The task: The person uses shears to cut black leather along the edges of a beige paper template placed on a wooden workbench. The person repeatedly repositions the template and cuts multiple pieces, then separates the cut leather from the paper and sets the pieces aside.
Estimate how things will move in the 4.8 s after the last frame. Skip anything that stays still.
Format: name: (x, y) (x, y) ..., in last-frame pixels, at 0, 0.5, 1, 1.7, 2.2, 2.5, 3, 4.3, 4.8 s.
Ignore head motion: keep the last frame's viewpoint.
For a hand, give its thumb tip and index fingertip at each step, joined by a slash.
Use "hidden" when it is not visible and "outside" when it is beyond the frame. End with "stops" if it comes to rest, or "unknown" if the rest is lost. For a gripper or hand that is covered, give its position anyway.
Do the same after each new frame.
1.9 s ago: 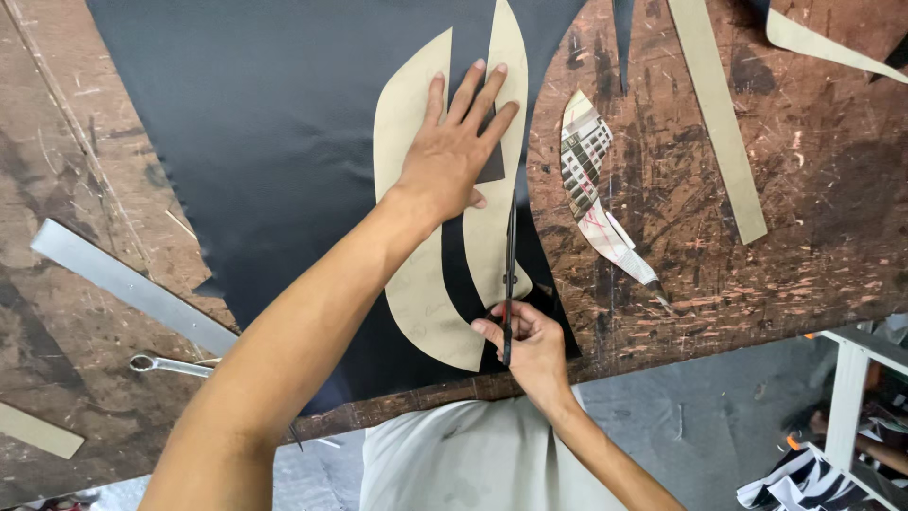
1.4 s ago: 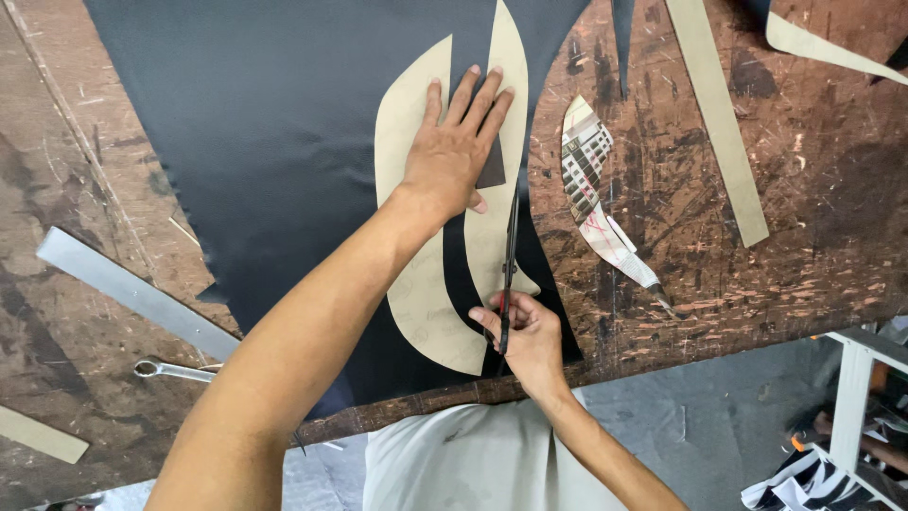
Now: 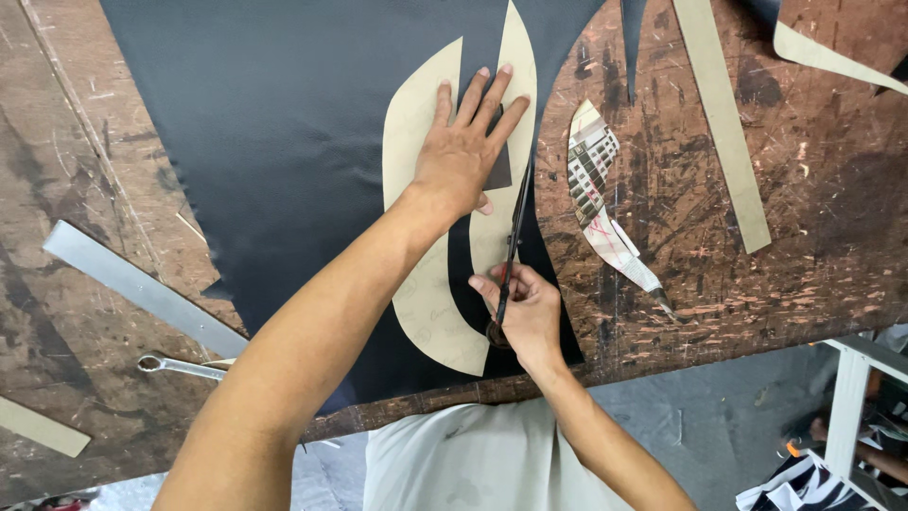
shears with red and black handles: (512, 247) (517, 222) (526, 202) (538, 182) (547, 162) (554, 142) (558, 119) (593, 262) (626, 301)
black leather offcut strip: hidden hidden hidden hidden hidden hidden (540, 225) (540, 225) (624, 168)
curved printed paper pattern: (599, 213) (599, 213) (599, 213) (599, 213) (599, 213) (599, 213) (599, 213) (599, 213) (698, 170)
left hand: (484, 218)/(526, 95) (482, 219)/(516, 89) (482, 217)/(511, 83) (482, 219)/(507, 83) (481, 219)/(504, 81) (481, 215)/(504, 78) (481, 213)/(506, 74) (499, 174)/(520, 68) (492, 162)/(509, 61)
right hand: (475, 282)/(491, 278) (482, 263)/(496, 260) (492, 247)/(505, 243) (508, 231)/(520, 226) (524, 215)/(531, 206) (536, 198)/(545, 188) (544, 175)/(553, 162) (602, 320)/(599, 305) (607, 346)/(610, 331)

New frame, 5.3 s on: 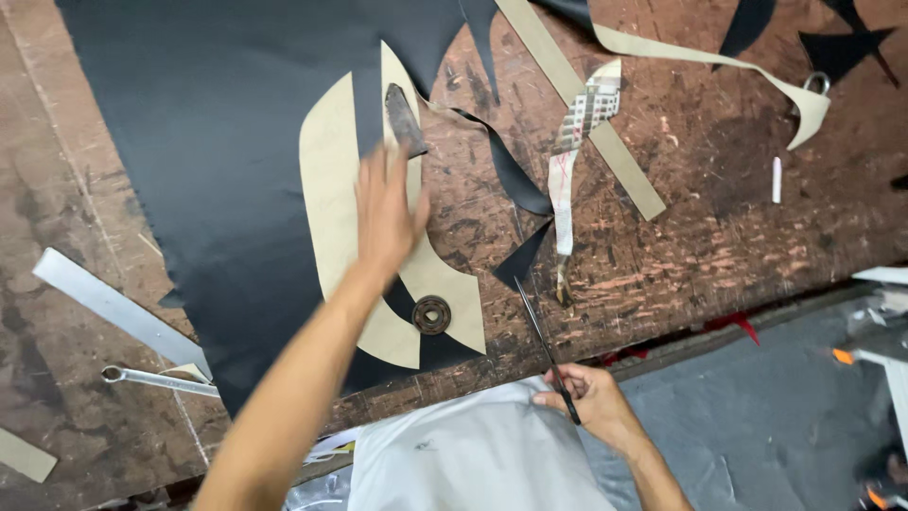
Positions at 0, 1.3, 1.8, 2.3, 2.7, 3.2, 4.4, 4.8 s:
shears with red and black handles: (548, 349) (546, 384) (546, 380) (541, 378) (541, 380) (544, 385) (548, 401) (540, 404)
left hand: (427, 192)/(405, 144) (449, 376)/(464, 343) (450, 369)/(465, 339) (449, 365)/(464, 336) (452, 366)/(466, 336) (477, 353)/(471, 333) (510, 366)/(496, 339) (505, 378)/(494, 347)
right hand: (536, 399)/(546, 388) (572, 435)/(568, 413) (562, 430)/(564, 405) (558, 429)/(561, 403) (557, 432)/(560, 407) (547, 428)/(551, 405) (528, 402)/(534, 394) (522, 406)/(533, 399)

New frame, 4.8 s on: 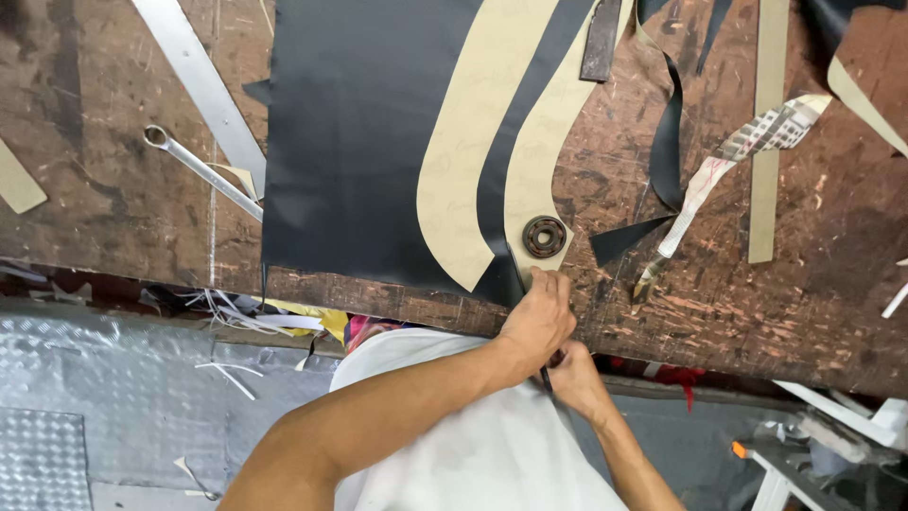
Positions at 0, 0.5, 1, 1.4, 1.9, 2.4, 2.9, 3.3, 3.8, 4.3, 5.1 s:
shears with red and black handles: (545, 372) (530, 363) (517, 276) (512, 268) (516, 256) (511, 237) (507, 231) (502, 216) (501, 195) (507, 174) (516, 156)
left hand: (546, 332)/(544, 300) (548, 326)/(546, 304) (544, 326)/(543, 310) (547, 328)/(550, 317) (553, 250)/(555, 222) (550, 256)/(553, 236) (548, 250)/(552, 237) (544, 250)/(553, 239) (543, 248)/(551, 238) (570, 227)/(581, 217) (626, 95)/(635, 27)
right hand: (527, 368)/(539, 366) (525, 353)/(524, 350) (514, 346)/(521, 320) (505, 337)/(513, 315) (497, 326)/(502, 327) (502, 306)/(501, 296) (495, 292)/(509, 269) (462, 270)/(470, 258) (456, 231)/(468, 231) (475, 217)/(476, 208) (485, 211)/(483, 205)

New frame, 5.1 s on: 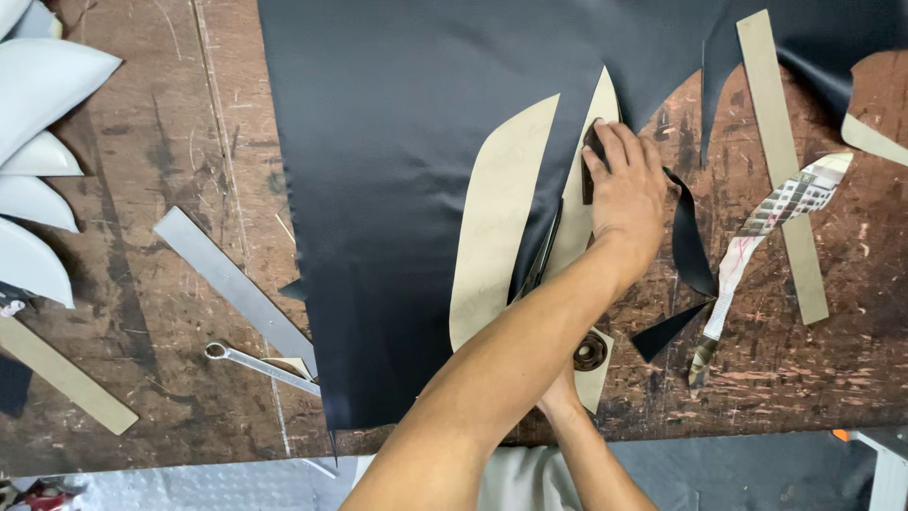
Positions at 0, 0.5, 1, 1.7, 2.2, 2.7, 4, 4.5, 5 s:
shears with red and black handles: (539, 264) (542, 258) (545, 255) (555, 240) (564, 222) (571, 199) (577, 157) (614, 336) (581, 334)
wide curved beige paper template: (492, 230) (492, 230) (492, 230) (492, 230) (492, 230) (492, 230) (492, 230) (491, 261) (495, 250)
left hand: (640, 195)/(635, 130) (641, 196)/(634, 138) (639, 189)/(631, 129) (642, 182)/(635, 122) (643, 176)/(635, 117) (641, 177)/(633, 120) (637, 179)/(630, 120) (504, 243)/(501, 174) (481, 359)/(493, 270)
right hand: (520, 329)/(516, 317) (529, 307)/(516, 299) (529, 305)/(520, 296) (517, 285)/(523, 290) (525, 263)/(537, 265) (531, 237)/(542, 246) (537, 190)/(542, 197) (582, 381)/(599, 365) (554, 374)/(608, 334)

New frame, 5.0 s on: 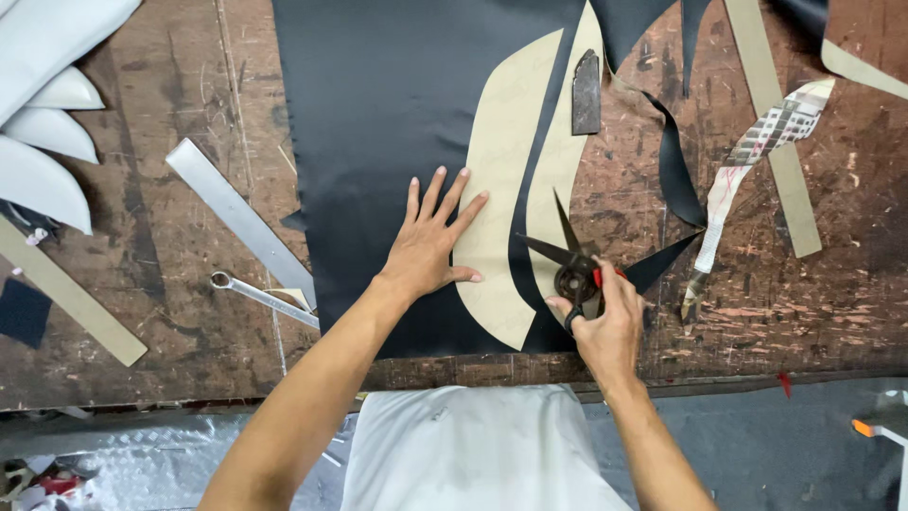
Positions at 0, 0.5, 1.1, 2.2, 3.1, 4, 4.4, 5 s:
shears with red and black handles: (575, 260) (576, 267) (521, 271) (547, 112) (575, 394) (485, 430) (482, 425) (487, 421)
round metal bearing weight: (575, 281) (581, 291) (514, 307) (475, 351) stops
flat metal bar weight: (586, 95) (586, 95) (586, 95) (502, 118) (472, 176) stops
wide curved beige paper template: (492, 192) (498, 196) (498, 189) (466, 242) stops
pointed S-shaped beige paper template: (553, 182) (553, 182) (553, 182) (553, 182) (560, 231) (554, 251) stops
left hand: (478, 287)/(487, 195) (484, 291)/(491, 198) (482, 287)/(491, 196) (485, 246)/(482, 188) (546, 299)/(545, 251) (480, 369)/(492, 332) stops
right hand: (550, 303)/(601, 257) (561, 305)/(600, 265) (509, 310)/(549, 267) (502, 162)/(549, 137) (540, 434)/(552, 411) (447, 470)/(464, 449) (444, 462)/(461, 447) (447, 454)/(465, 442)

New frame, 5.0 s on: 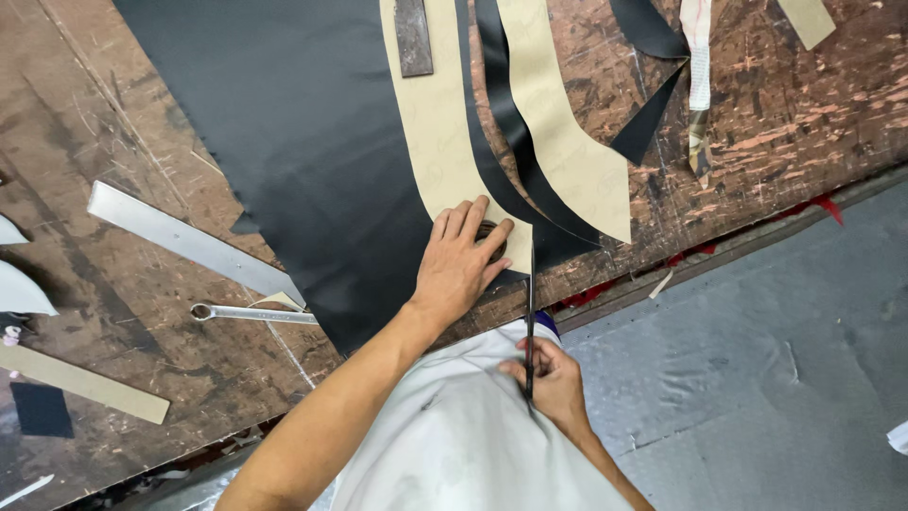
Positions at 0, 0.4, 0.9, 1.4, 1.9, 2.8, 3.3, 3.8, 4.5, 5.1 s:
shears with red and black handles: (531, 321) (531, 306) (571, 299) (612, 262) (610, 259) (579, 269) (562, 271) (542, 276) (513, 257) (500, 251)
left hand: (507, 263)/(508, 220) (508, 262)/(509, 221) (506, 264)/(508, 217) (508, 264)/(499, 209) (511, 265)/(501, 209) (504, 263)/(492, 221) (501, 269)/(490, 227) (464, 230)/(466, 180) (448, 228)/(454, 157) (443, 219)/(451, 151)
right hand: (499, 365)/(515, 348) (502, 351)/(517, 338) (570, 356)/(566, 333) (634, 315)/(629, 292) (633, 314)/(628, 290) (581, 321)/(583, 299) (553, 320)/(557, 297) (520, 317)/(535, 302) (490, 301)/(506, 287) (473, 289)/(491, 278)

